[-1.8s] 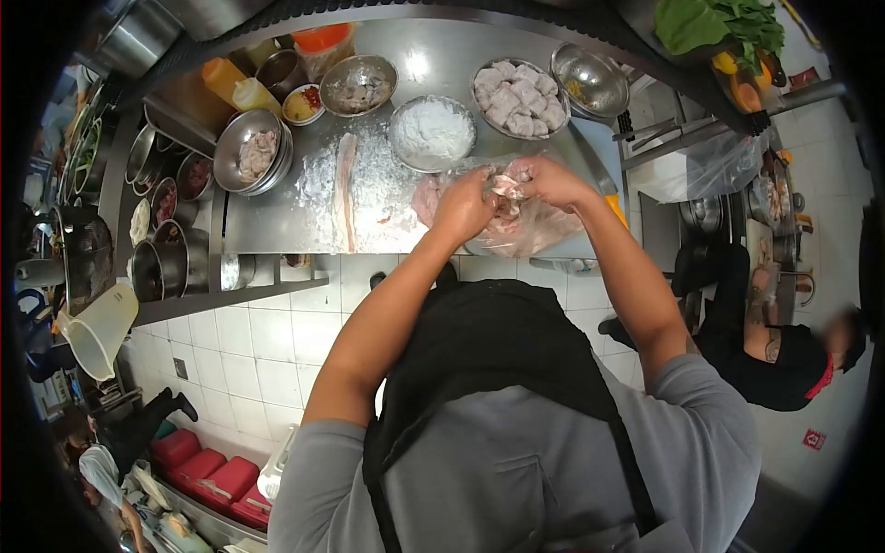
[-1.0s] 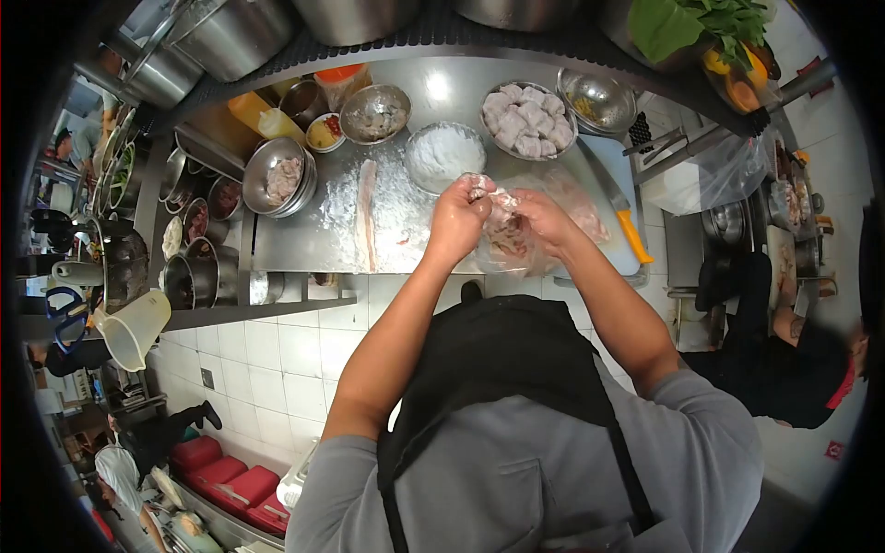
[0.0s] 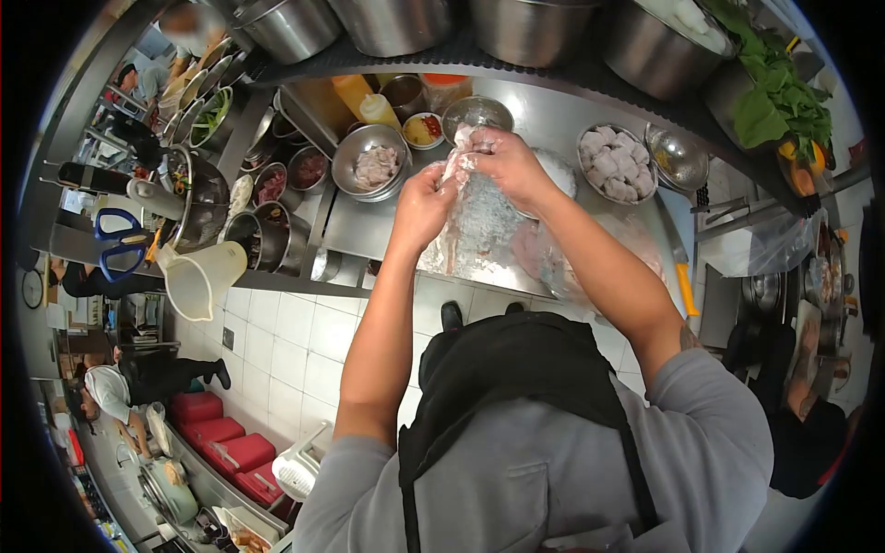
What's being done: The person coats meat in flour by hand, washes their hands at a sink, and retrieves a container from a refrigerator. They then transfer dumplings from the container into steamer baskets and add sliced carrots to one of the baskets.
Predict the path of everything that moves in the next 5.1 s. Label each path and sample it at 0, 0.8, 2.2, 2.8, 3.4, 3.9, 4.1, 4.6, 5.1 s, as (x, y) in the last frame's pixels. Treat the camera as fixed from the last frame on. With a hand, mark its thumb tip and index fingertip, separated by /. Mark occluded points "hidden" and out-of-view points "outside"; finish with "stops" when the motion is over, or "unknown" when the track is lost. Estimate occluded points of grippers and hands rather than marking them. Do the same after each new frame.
pale raw meat strip: (458, 158) (347, 190) (378, 156) (400, 172) (396, 168) (387, 180) (387, 185) (389, 181) (395, 174)
left hand: (459, 178)/(460, 178) (347, 196)/(348, 205) (337, 139)/(344, 140) (399, 182)/(403, 184) (381, 182)/(377, 182) (371, 174)/(369, 174) (368, 176)/(366, 172) (379, 183)/(378, 173) (387, 189)/(393, 186)
right hand: (465, 161)/(458, 148) (361, 189)/(367, 182) (381, 169)/(384, 168) (394, 171)/(397, 173) (396, 158)/(393, 159) (387, 185)/(382, 169) (388, 187)/(381, 169) (395, 180)/(387, 160) (402, 177)/(394, 155)

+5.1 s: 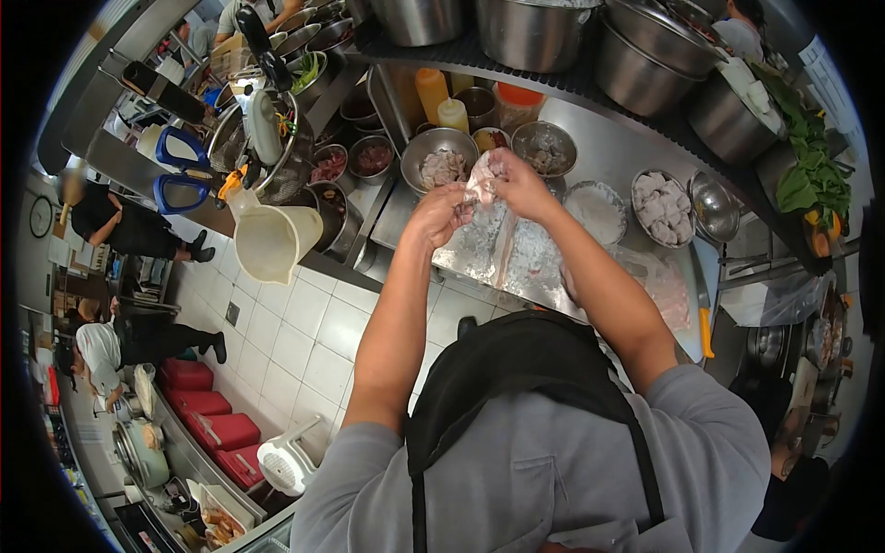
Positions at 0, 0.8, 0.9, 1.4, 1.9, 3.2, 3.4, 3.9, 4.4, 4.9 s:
pale raw meat strip: (480, 180) (485, 190) (486, 194) (492, 194) (494, 206) (504, 237) stops
left hand: (469, 192)/(475, 190) (468, 191)/(476, 192) (467, 190)/(473, 191) (498, 176)/(489, 174) (461, 199)/(462, 207) (493, 270)/(486, 268) (491, 267)/(486, 260) (498, 280)/(500, 269) (496, 294)/(499, 276) (495, 283)/(498, 271)
right hand: (487, 184)/(482, 161) (494, 184)/(493, 166) (496, 192)/(496, 178) (510, 188)/(494, 172) (522, 206)/(515, 206) (516, 208)/(512, 206) (516, 203)/(515, 202) (507, 190)/(505, 191) (519, 225)/(517, 208) (519, 233)/(508, 217)

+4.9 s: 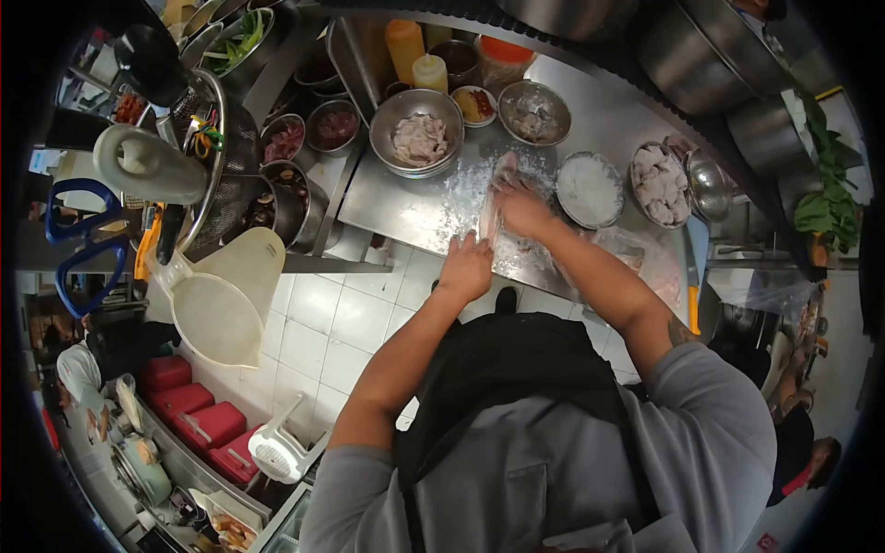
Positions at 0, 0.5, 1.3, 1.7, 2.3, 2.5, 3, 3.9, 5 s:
pale raw meat strip: (491, 207) (491, 209) (498, 195) (495, 199) (498, 203) (503, 199) (499, 181) stops
left hand: (484, 267)/(486, 252) (480, 276)/(486, 256) (475, 269)/(483, 250) (482, 259)/(488, 242) (493, 205)/(496, 194) (498, 193)/(501, 179) (515, 191)/(510, 188) (507, 189)/(502, 185) (502, 186)/(498, 182)
right hand: (507, 209)/(495, 190) (509, 200)/(500, 181) (515, 248)/(502, 231) (517, 212)/(511, 195) (531, 194)/(526, 191) (536, 193)/(531, 190) (521, 172)/(520, 170) (520, 166)/(522, 167) (505, 160)/(502, 158)

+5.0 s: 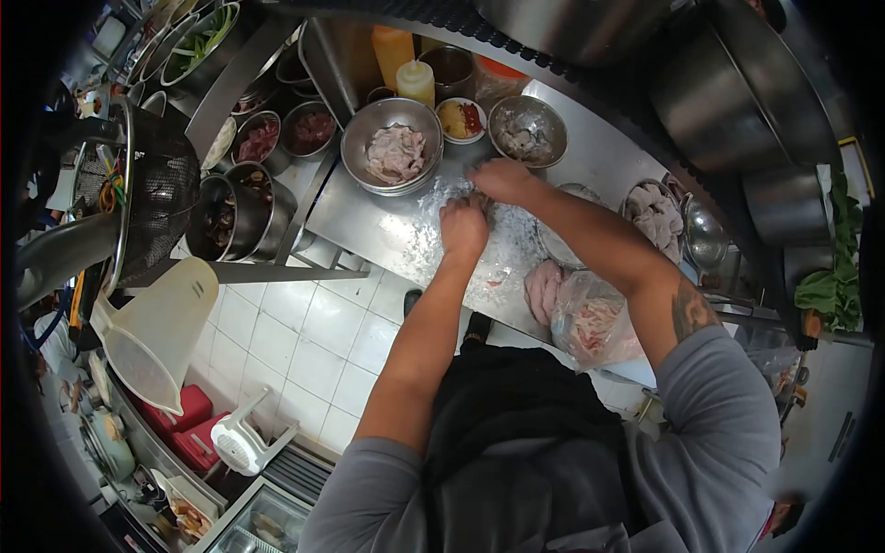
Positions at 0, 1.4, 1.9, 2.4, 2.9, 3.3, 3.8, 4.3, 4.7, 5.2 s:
pale raw meat strip: (480, 198) (463, 247) (471, 233) (465, 244) (483, 220) stops
left hand: (479, 212)/(476, 207) (454, 294)/(451, 290) (457, 305)/(454, 294) (452, 313)/(449, 301) (439, 312)/(442, 291) (552, 253)/(553, 238) (565, 237)/(562, 226) (568, 233)/(558, 232) (568, 227)/(563, 225) (483, 230)/(489, 226)
right hand: (486, 184)/(483, 181) (471, 246)/(471, 244) (473, 271)/(472, 265) (482, 223)/(480, 217) (497, 243)/(493, 236) (576, 251)/(583, 241) (582, 236)/(574, 234) (582, 238)/(583, 237) (576, 227)/(575, 228) (508, 239)/(506, 240)

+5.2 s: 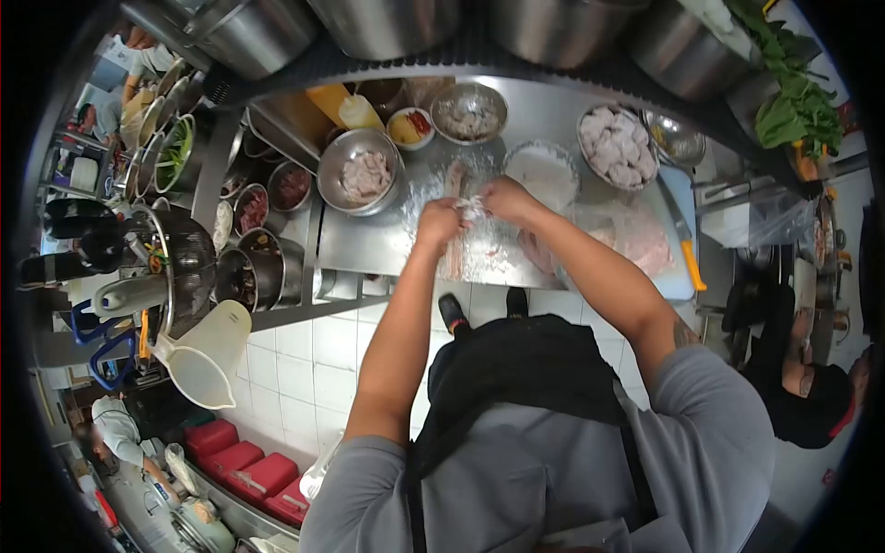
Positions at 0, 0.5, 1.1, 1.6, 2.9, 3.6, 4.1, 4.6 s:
left hand: (460, 211)/(465, 205) (452, 234)/(452, 228) (471, 260)/(450, 233) (476, 253)/(462, 226) (450, 263)/(447, 249) (463, 291)/(453, 264) (436, 268)/(420, 247) (413, 277)/(400, 264)
right hand: (483, 209)/(482, 211) (457, 193)/(453, 175) (458, 220)/(453, 194) (520, 171)/(516, 165) (460, 242)/(459, 242) (450, 202)/(452, 176) (467, 124)/(464, 115) (455, 134)/(450, 125)

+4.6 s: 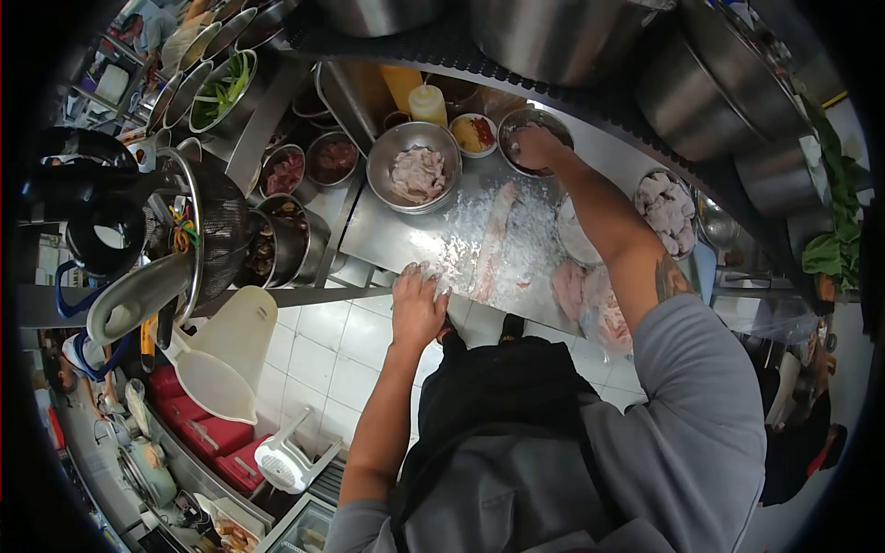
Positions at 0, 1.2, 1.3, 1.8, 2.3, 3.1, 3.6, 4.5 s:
small raw shrimp: (514, 145) (576, 218) (573, 221) (581, 216) (488, 283) (483, 281) hidden hidden
left hand: (445, 293)/(435, 276) (471, 294)/(467, 277) (471, 298)/(467, 281) (493, 267)/(485, 249) (476, 285)/(474, 273) (478, 289)/(480, 276) (477, 267)/(477, 249) (482, 271)/(479, 261)
right hand: (519, 156)/(515, 145) (582, 236)/(576, 222) (580, 234)/(572, 221) (570, 230)/(569, 214) (499, 291)/(498, 276) (492, 287)/(494, 278) (503, 278)/(502, 270) (495, 285)/(496, 264)

